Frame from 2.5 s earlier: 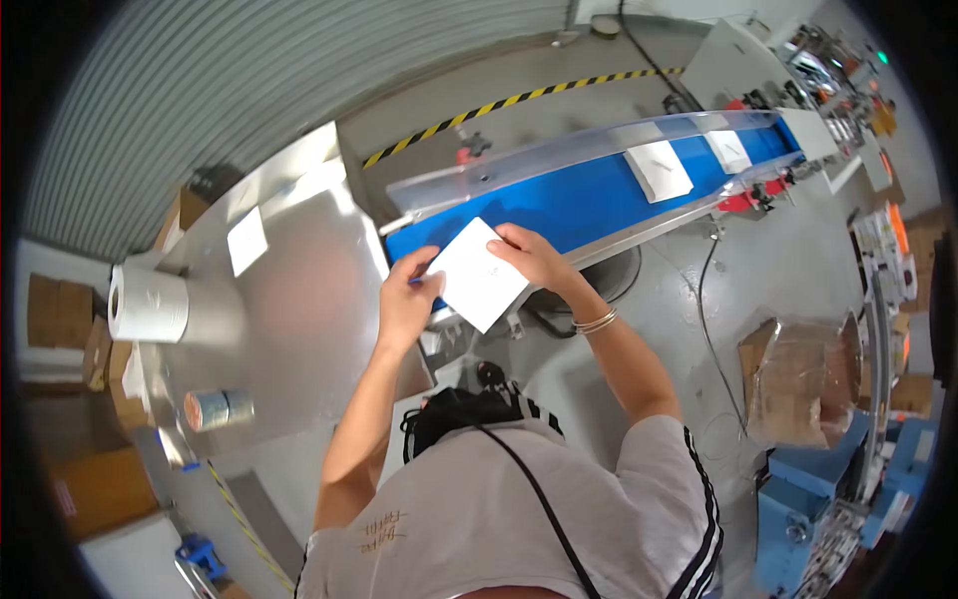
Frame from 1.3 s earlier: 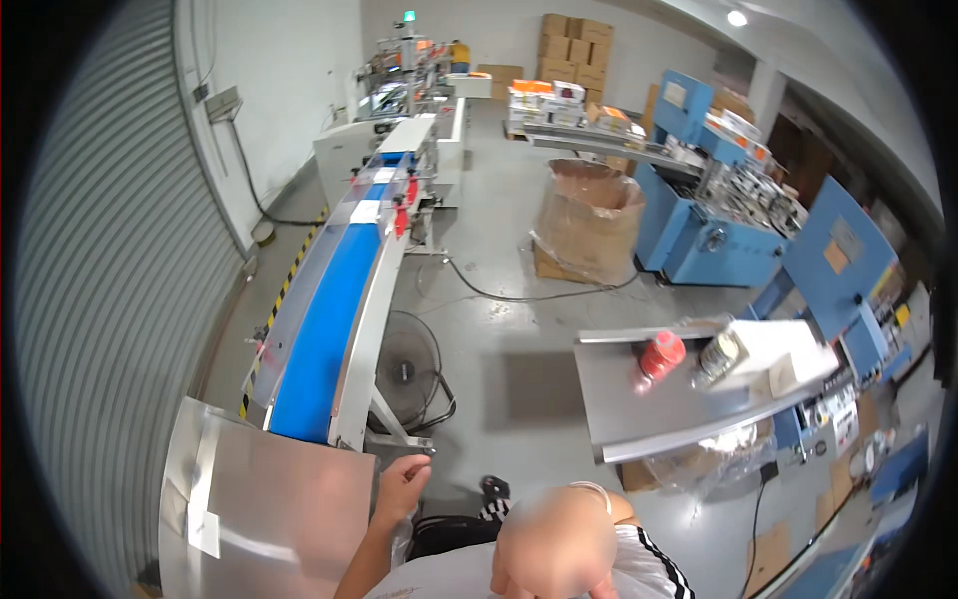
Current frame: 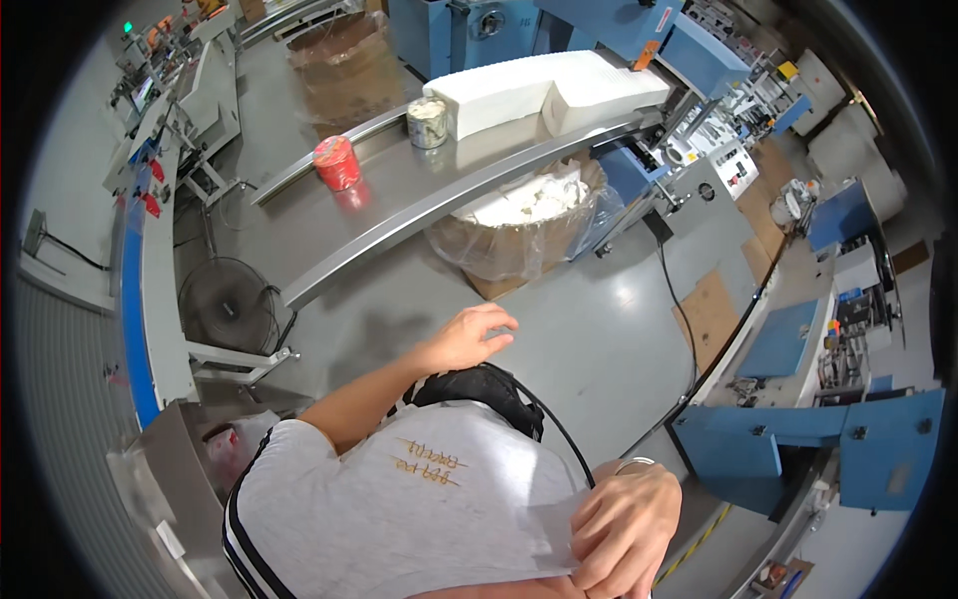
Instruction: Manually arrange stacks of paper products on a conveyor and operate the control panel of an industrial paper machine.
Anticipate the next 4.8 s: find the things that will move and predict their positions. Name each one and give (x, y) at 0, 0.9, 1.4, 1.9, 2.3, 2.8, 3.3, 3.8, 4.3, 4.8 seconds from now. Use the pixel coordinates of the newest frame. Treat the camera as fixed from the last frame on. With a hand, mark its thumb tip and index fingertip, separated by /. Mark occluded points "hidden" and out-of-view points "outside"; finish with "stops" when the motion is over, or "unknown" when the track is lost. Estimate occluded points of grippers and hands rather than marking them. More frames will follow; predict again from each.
red can: (337, 162) (319, 183) (478, 159) (534, 116) (543, 108) stops
silver can with pale lid: (428, 121) (428, 121) (428, 121) (428, 121) (424, 132) (454, 165) stops
left hand: (508, 340)/(514, 327) (299, 172)/(275, 169) (482, 146)/(461, 154) (504, 130)/(494, 122) (425, 159)/(412, 127) (433, 116)/(438, 127) (451, 105)/(424, 121) stops
right hand: outside/(596, 595) (540, 114)/(540, 100) (568, 129)/(559, 115) (521, 113)/(517, 97) (450, 132)/(433, 115) (465, 137)/(450, 113) (584, 70)/(583, 71) (575, 62)/(578, 64) (579, 64)/(576, 65) (564, 68)/(577, 75)

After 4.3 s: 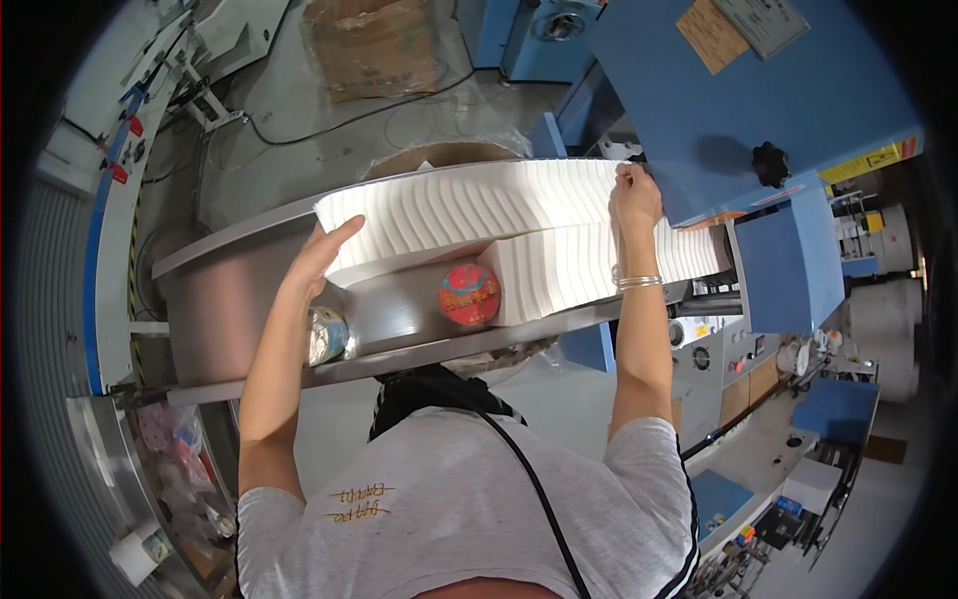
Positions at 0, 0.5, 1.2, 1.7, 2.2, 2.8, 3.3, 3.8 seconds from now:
long row of white napkins: (472, 210) (469, 208) (330, 241) (292, 268) (316, 260) (322, 260) (285, 276) (248, 283)
silver can with pale lid: (325, 335) (325, 335) (325, 335) (325, 335) (306, 332) (581, 196) (563, 203) (563, 203)
left hand: (361, 219)/(348, 210) (363, 217)/(346, 208) (241, 245)/(253, 237) (220, 265)/(218, 248) (221, 264)/(218, 250) (214, 269)/(220, 256) (220, 276)/(225, 254) (188, 282)/(203, 258)
right hand: (623, 175)/(620, 173) (592, 178)/(613, 188) (434, 193)/(474, 195) (413, 244)/(461, 256) (301, 353)/(310, 309) (571, 190)/(611, 165) (416, 257)/(454, 277) (415, 247)/(405, 255)

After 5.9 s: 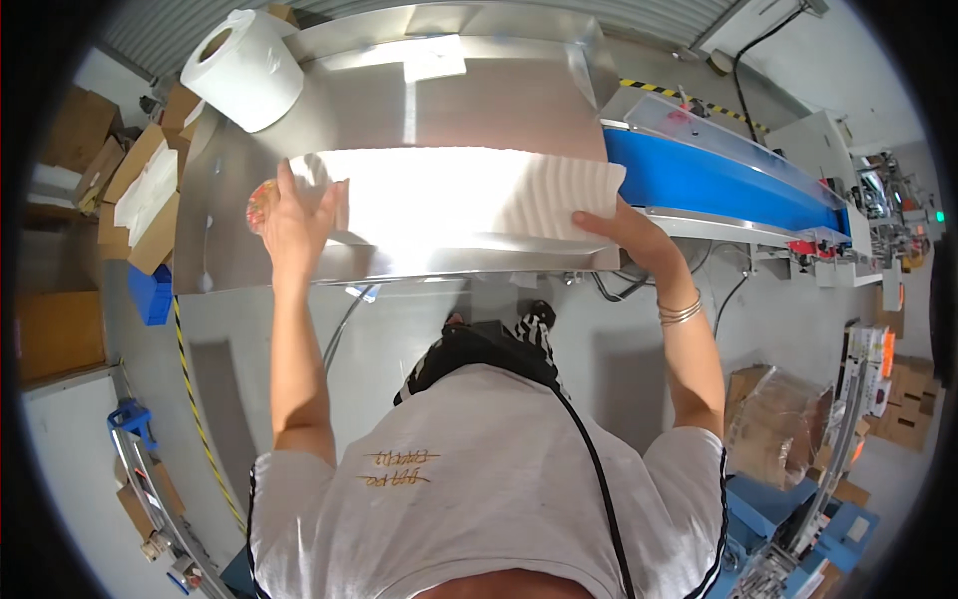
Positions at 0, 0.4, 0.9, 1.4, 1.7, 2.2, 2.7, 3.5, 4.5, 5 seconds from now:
long row of white napkins: (464, 198) (425, 208) (415, 221) (405, 219) (379, 210) stops
white napkin bundle: hidden hidden hidden (645, 183) (674, 177) (763, 191) (763, 191) (763, 191) hidden hidden
white napkin bundle: hidden hidden hidden hidden hidden (620, 206) (728, 182) (728, 182) (728, 182) hidden
white napkin bundle: hidden hidden hidden hidden hidden hidden (600, 188) (842, 202) stops
white napkin bundle: hidden hidden hidden hidden hidden hidden hidden (674, 180) (827, 184) (827, 184)
white napkin bundle: hidden hidden hidden hidden hidden hidden hidden hidden (635, 177) (736, 175)
left hand: (354, 191)/(308, 175) (620, 243)/(586, 185) (597, 245)/(601, 198) (590, 240)/(587, 206) (577, 236)/(577, 201) (577, 235)/(579, 208) (561, 236)/(569, 206) (556, 233)/(563, 207) (531, 230)/(531, 201) (537, 227)/(534, 198)
right hand: (578, 216)/(581, 180) (606, 208)/(588, 193) (602, 202)/(591, 168) (624, 172)/(616, 167) (679, 160)/(689, 164) (609, 200)/(599, 183) (657, 180)/(664, 152) (605, 199)/(599, 162) (629, 160)/(626, 157) (566, 197)/(555, 166)

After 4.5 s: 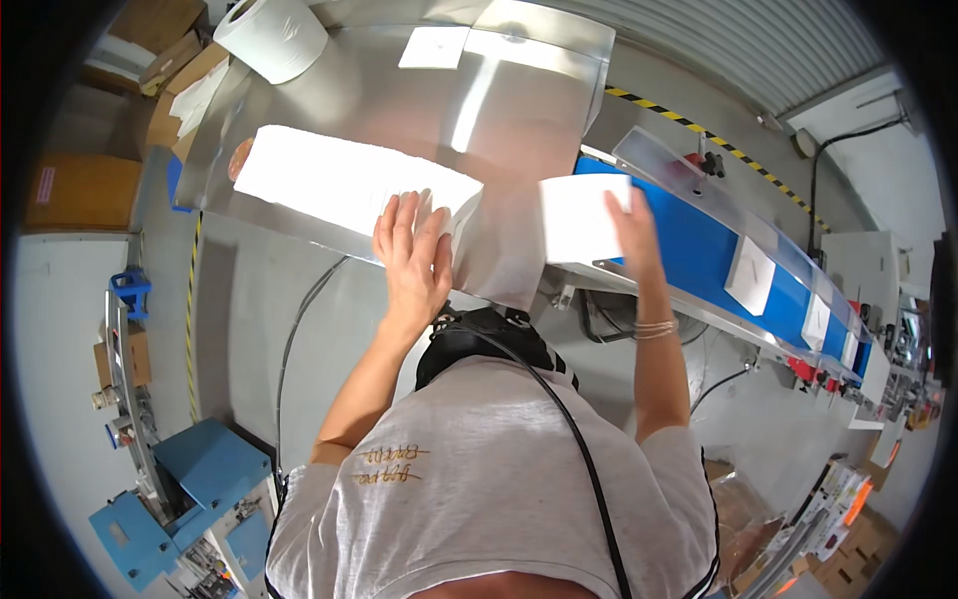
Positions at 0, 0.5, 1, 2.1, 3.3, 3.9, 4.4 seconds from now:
white napkin bundle: (584, 219) (724, 256) (724, 256) (724, 256) hidden hidden hidden
white napkin bundle: hidden (479, 210) (662, 223) (801, 313) (801, 313) hidden hidden
white napkin bundle: hidden hidden hidden (388, 205) (801, 324) stops
white napkin bundle: hidden hidden hidden hidden (653, 211) (747, 272) (747, 272)
white napkin bundle: hidden hidden hidden hidden hidden (577, 200) (688, 243)
left hand: (443, 242)/(445, 213) (449, 241)/(450, 211) (433, 237)/(438, 214) (426, 233)/(424, 207) (400, 225)/(405, 202) (385, 222)/(381, 196) (392, 227)/(394, 202)
right hand: (608, 198)/(612, 194) (504, 218)/(500, 183) (654, 204)/(677, 201) (478, 216)/(469, 180) (642, 203)/(676, 187) (601, 193)/(610, 195) (449, 206)/(445, 171)

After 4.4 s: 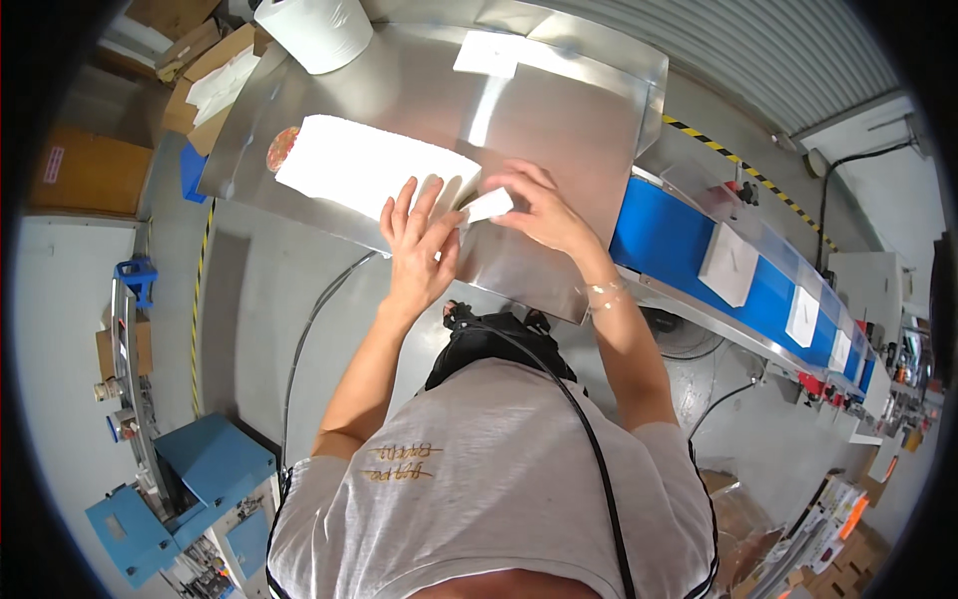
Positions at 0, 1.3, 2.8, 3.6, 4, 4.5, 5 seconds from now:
white napkin bundle: (486, 207) (781, 308) (781, 308) hidden hidden hidden hidden
white napkin bundle: hidden (651, 232) (812, 322) (812, 322) hidden hidden hidden
white napkin bundle: hidden hidden (500, 195) (729, 269) stops
white napkin bundle: hidden hidden hidden (422, 184) (669, 231) (742, 279) (742, 279)
white napkin bundle: hidden hidden hidden hidden hidden (479, 192) (701, 249)
left hand: (450, 233)/(456, 208) (421, 216)/(425, 189) (403, 211)/(399, 182) (398, 206)/(394, 176) (395, 207)/(402, 186) (384, 203)/(379, 173) (386, 204)/(392, 186)
right hand: (506, 216)/(503, 181) (685, 229)/(689, 234) (545, 192)/(553, 178) (501, 188)/(503, 176) (672, 216)/(699, 217) (522, 179)/(528, 175) (573, 201)/(589, 169)

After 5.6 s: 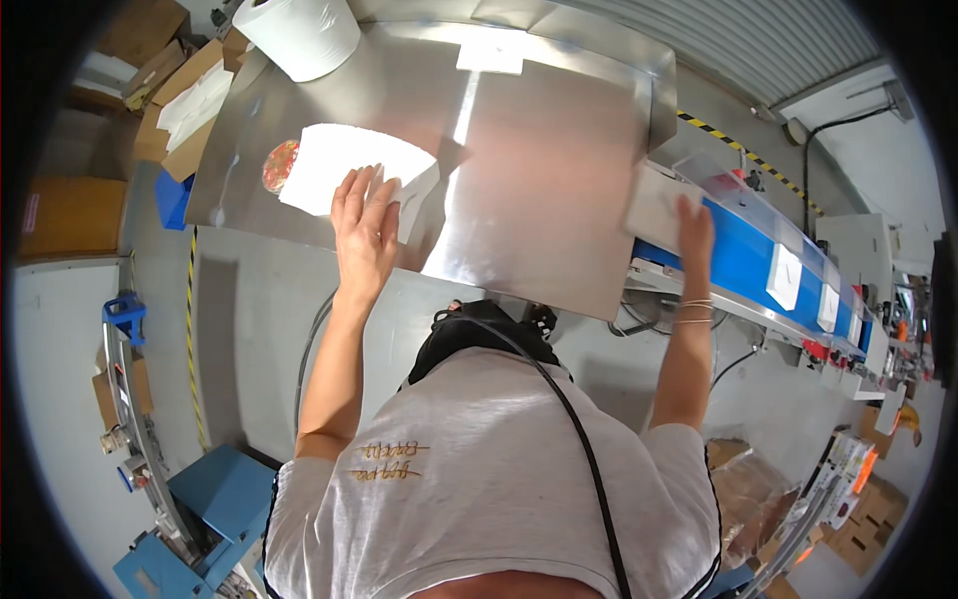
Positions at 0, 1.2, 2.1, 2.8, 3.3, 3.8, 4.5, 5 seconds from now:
long row of white napkins: (356, 171) (356, 171) (356, 171) (356, 171) (356, 171) (356, 171) (338, 155) (426, 169)
white napkin bundle: (659, 207) (813, 286) (813, 286) hidden hidden hidden hidden hidden
white napkin bundle: hidden (415, 171) (830, 308) (830, 308) (830, 308) (830, 308) hidden hidden
white napkin bundle: hidden hidden (388, 163) (630, 205) (743, 253) stops
white napkin bundle: hidden hidden hidden hidden (368, 176) (643, 206) (765, 265) (765, 265)
white napkin bundle: hidden hidden hidden hidden hidden hidden (385, 178) (606, 226)
left hand: (390, 208)/(393, 184) (384, 205)/(392, 185) (373, 199)/(379, 179) (354, 193)/(353, 165) (365, 196)/(371, 174) (340, 190)/(339, 164) (368, 194)/(341, 155) (424, 196)/(413, 158)
right hand: (675, 202)/(682, 204) (608, 182)/(623, 161) (652, 190)/(683, 180) (652, 200)/(656, 200) (439, 180)/(434, 144) (656, 194)/(664, 196) (408, 175)/(406, 149) (633, 204)/(641, 207)

